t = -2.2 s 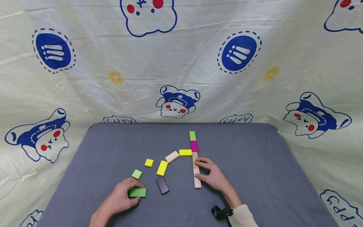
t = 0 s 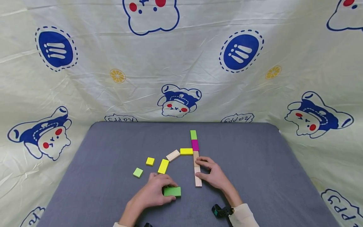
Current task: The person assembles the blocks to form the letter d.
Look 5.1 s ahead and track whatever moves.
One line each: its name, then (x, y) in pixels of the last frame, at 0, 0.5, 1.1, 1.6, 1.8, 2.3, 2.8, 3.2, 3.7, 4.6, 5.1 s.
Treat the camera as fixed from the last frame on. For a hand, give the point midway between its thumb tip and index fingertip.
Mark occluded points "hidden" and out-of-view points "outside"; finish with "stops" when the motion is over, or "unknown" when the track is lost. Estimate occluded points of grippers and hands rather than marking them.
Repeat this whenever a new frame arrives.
left hand: (186, 191) (190, 195) (191, 195) (187, 193) (187, 194) (187, 194) (188, 194) (186, 188) (173, 182) (168, 178) (153, 169)

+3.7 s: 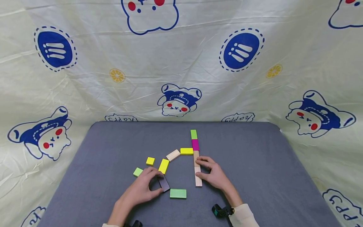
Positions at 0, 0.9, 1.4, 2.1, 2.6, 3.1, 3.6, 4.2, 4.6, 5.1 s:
small light green square block: (137, 172) (137, 172) (137, 172) (138, 172) (143, 172) (149, 173) (155, 174) (173, 181) (177, 183) (183, 186)
left hand: (173, 182) (168, 178) (153, 168) (150, 169) unknown

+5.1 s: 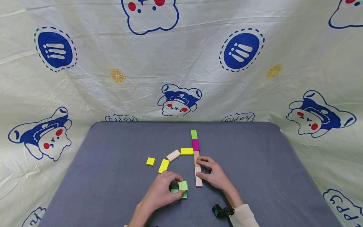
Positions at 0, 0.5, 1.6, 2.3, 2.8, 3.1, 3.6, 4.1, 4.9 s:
small light green square block: (183, 186) (188, 188) (192, 193) stops
left hand: (192, 185) (197, 188) (202, 192) (202, 194) (202, 188) (195, 176) (176, 161) (164, 156) unknown

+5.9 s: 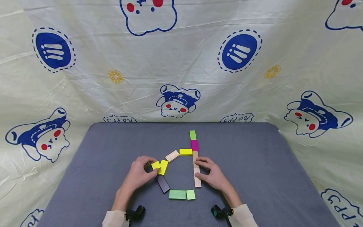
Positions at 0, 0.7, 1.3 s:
small yellow square block: (156, 166) (173, 175) hidden
left hand: (168, 166) (183, 175) unknown

